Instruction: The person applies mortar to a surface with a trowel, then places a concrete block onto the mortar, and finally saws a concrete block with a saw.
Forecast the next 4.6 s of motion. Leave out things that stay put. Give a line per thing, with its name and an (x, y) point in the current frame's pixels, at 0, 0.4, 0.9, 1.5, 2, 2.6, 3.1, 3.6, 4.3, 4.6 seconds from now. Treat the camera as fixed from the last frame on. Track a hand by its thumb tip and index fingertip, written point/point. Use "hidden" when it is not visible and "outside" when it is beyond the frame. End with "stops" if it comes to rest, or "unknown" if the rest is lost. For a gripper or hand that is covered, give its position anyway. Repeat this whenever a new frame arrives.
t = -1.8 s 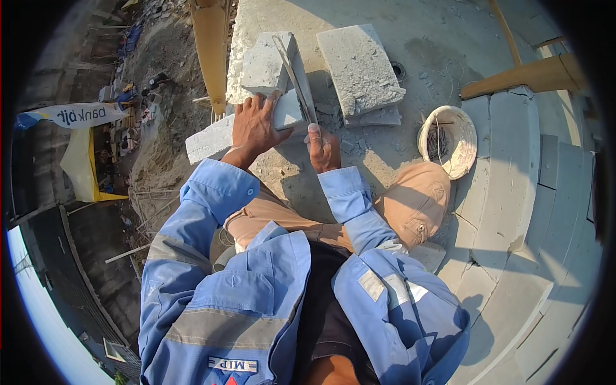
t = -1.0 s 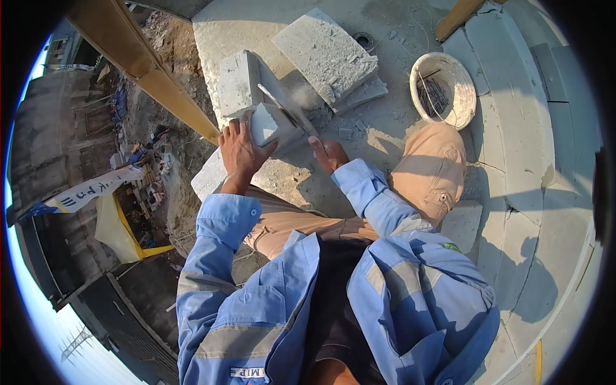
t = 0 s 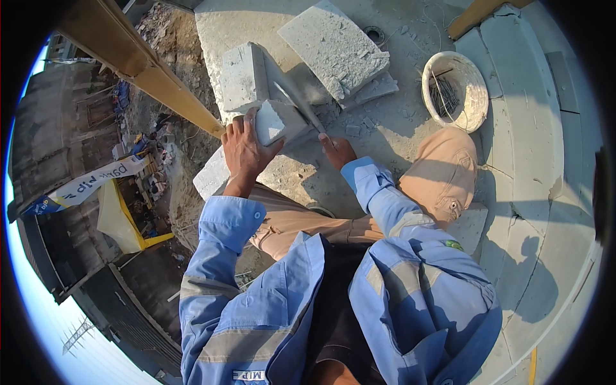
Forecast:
long light-gray concrete block: (239, 150) (238, 150) (239, 159) (280, 105) (303, 84) (301, 86) (305, 84) (309, 82) (304, 94) (293, 79)
hand saw: (301, 109) (304, 110) (331, 124) (340, 132) (349, 131) (349, 126) hidden hidden hidden hidden
mortar bucket with yellow handle: hidden hidden hidden hidden (481, 320) (481, 320) (481, 320) (481, 320) (456, 312) (445, 308)
trowel with wooden handle: hidden hidden hidden hidden hidden hidden (456, 313) (456, 313) (456, 313) (445, 305)
left hand: (278, 142)/(253, 108) (280, 141)/(255, 108) (274, 161)/(239, 110) (299, 112)/(273, 73) (314, 89)/(287, 50) (310, 87)/(283, 54) (311, 86)/(281, 53) (315, 83)/(281, 52) (317, 84)/(280, 47) (304, 75)/(272, 51)
right hand: (321, 135)/(326, 151) (323, 138)/(326, 152) (347, 150)/(365, 138) (362, 146)/(367, 147) (374, 148)/(379, 150) (368, 151)/(371, 153) (475, 166)/(472, 158) (468, 277)/(462, 274) (444, 332)/(434, 338) (445, 333)/(439, 328)

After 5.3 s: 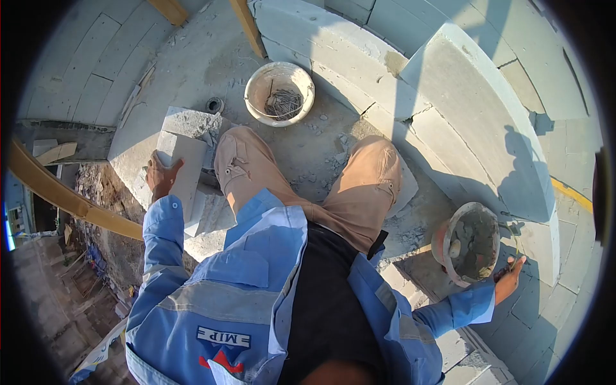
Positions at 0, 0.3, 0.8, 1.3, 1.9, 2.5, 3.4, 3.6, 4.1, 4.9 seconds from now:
long light-gray concrete block: (179, 176) (170, 181) (170, 181) (170, 181) (170, 181) (176, 177) (167, 181) (170, 179) stops
mortar bucket with yellow handle: (468, 244) (471, 230) (301, 151) (299, 135) (318, 135) stops
trowel with wooden handle: (455, 248) (448, 261) (316, 185) (306, 160) (320, 155) (321, 127) (314, 145) (306, 143) (317, 134) (331, 138)
white bucket of nails: (279, 94) (279, 94) (284, 90) (226, 81) stops
left hand: (182, 161)/(156, 151) (207, 132)/(186, 117) (286, 107)/(289, 109) (231, 99)/(234, 97) (214, 123)/(214, 119) (184, 143)/(160, 137) stops
right hand: (524, 256)/(509, 257) (571, 297)/(561, 261) (395, 102)/(385, 132) (319, 104)/(326, 116) (319, 155)/(334, 152) (336, 146)/(340, 140) (318, 165)/(323, 162) (319, 158)/(321, 162) (321, 163)/(329, 166) (340, 173)/(346, 162)

